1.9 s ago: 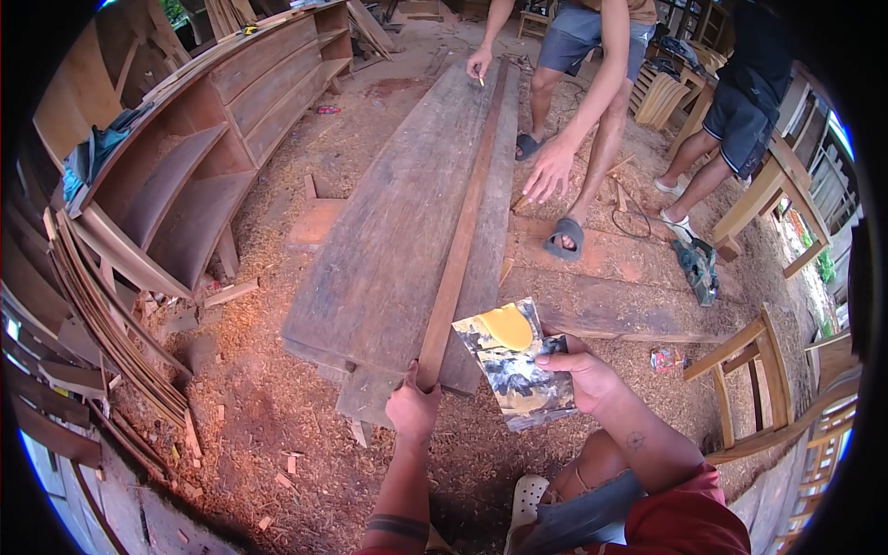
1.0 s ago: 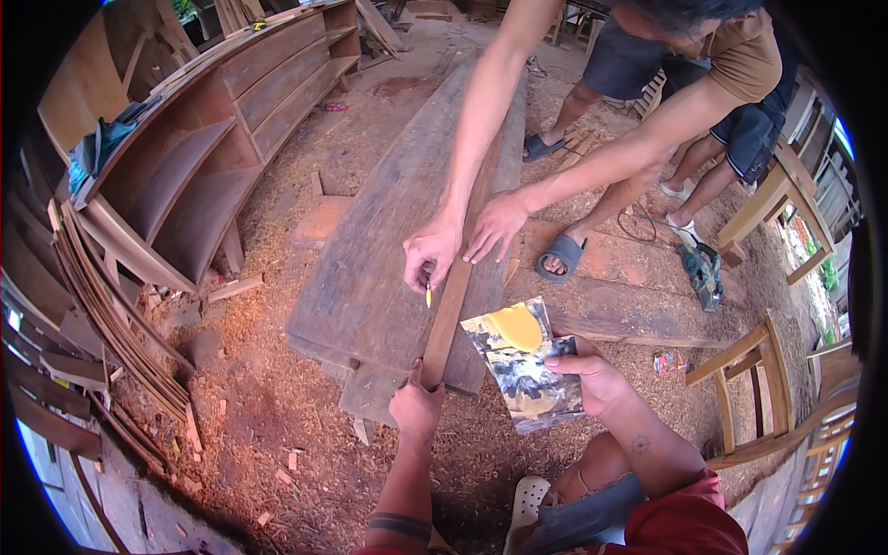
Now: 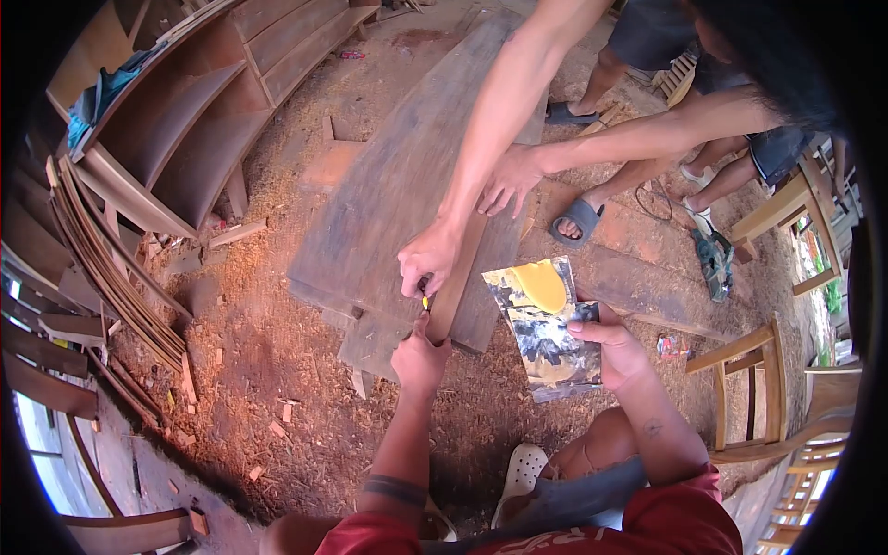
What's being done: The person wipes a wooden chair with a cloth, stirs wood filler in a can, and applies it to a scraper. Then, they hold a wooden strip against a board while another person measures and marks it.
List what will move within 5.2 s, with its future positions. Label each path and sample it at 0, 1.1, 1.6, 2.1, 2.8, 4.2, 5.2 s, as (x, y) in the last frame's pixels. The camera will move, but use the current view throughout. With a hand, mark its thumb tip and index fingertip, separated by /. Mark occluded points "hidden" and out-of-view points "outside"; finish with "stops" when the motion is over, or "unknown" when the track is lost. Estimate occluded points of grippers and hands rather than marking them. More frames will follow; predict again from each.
left hand: (446, 340)/(424, 315) (447, 341)/(417, 333) stops

